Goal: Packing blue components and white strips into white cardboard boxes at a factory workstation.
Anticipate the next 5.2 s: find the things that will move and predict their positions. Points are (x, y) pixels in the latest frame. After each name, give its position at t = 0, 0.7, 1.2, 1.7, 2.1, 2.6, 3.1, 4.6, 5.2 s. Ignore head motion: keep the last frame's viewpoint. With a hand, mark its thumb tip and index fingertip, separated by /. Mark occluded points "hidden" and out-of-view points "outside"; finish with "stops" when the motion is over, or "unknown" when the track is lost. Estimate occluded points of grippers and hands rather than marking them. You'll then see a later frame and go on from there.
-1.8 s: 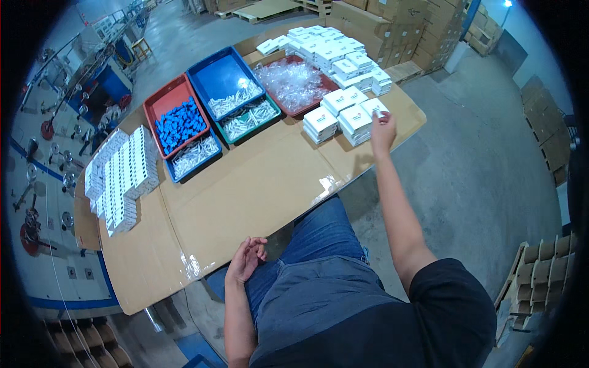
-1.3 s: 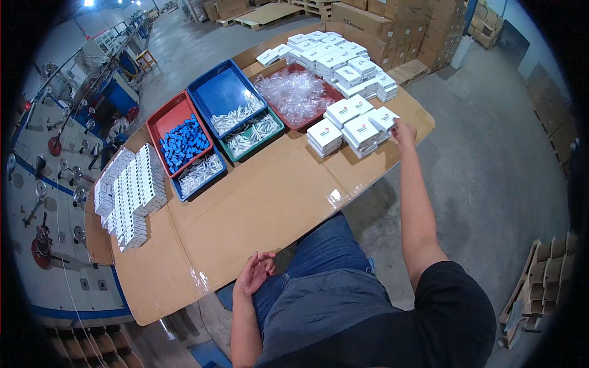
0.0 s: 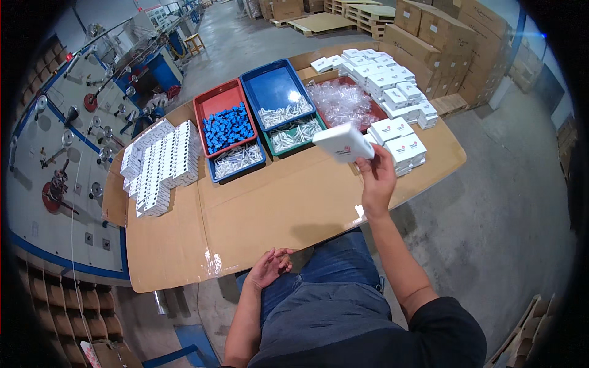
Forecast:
small white cardboard box: (343, 144) (299, 208) (292, 211) (283, 211) (278, 213) (279, 218) (278, 228) (273, 227) (271, 227)
left hand: (272, 247)/(292, 253) (275, 213)/(284, 192) (307, 219)/(287, 191) (285, 204)/(293, 203) (288, 212)/(268, 195) (267, 224)/(278, 204) (267, 221)/(293, 214) (269, 220)/(287, 217) (267, 221)/(287, 218)
right hand: (363, 158)/(365, 152) (312, 189)/(298, 178) (301, 204)/(300, 196) (293, 225)/(289, 195) (295, 221)/(284, 196) (281, 242)/(277, 205) (281, 253)/(274, 217) (277, 244)/(271, 209) (280, 243)/(271, 212)

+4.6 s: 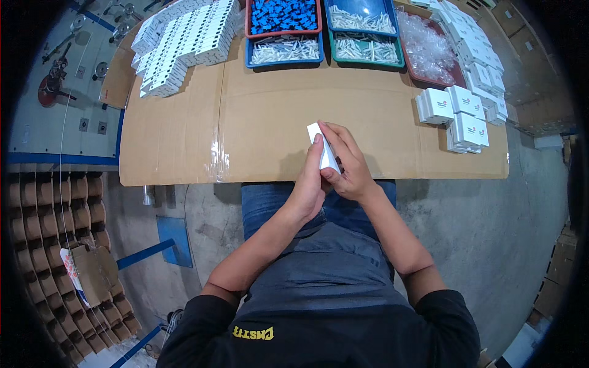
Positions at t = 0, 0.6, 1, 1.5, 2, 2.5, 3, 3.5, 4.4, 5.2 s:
left hand: (316, 137)/(335, 140) (314, 138)/(335, 141) (311, 139)/(332, 141) (315, 142)/(309, 120) (294, 133)/(323, 137) (311, 131)/(332, 131) (307, 137)/(327, 136) (308, 140)/(329, 140) (313, 144)/(312, 126) (326, 150)/(307, 115)
right hand: (320, 174)/(323, 123) (326, 174)/(323, 128) (328, 172)/(322, 129) (327, 157)/(320, 122) (325, 163)/(318, 128) (315, 161)/(316, 127) (318, 160)/(314, 133) (322, 161)/(315, 136) (314, 177)/(316, 131) (332, 164)/(322, 127)

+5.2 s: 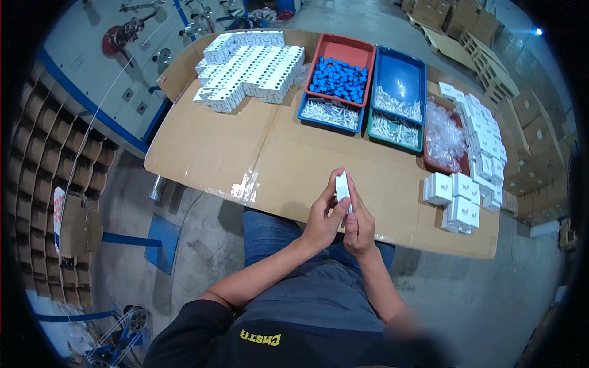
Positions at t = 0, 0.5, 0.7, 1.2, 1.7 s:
small white cardboard box: (343, 194) (352, 196) (355, 197) (350, 194) (339, 197)
left hand: (350, 198)/(341, 169) (357, 202)/(343, 166) (360, 223)/(348, 172) (329, 185)/(343, 186) (331, 185)/(343, 183)
right hand: (352, 210)/(351, 181) (367, 202)/(364, 175) (374, 199)/(365, 177) (347, 212)/(357, 172) (337, 210)/(342, 181)

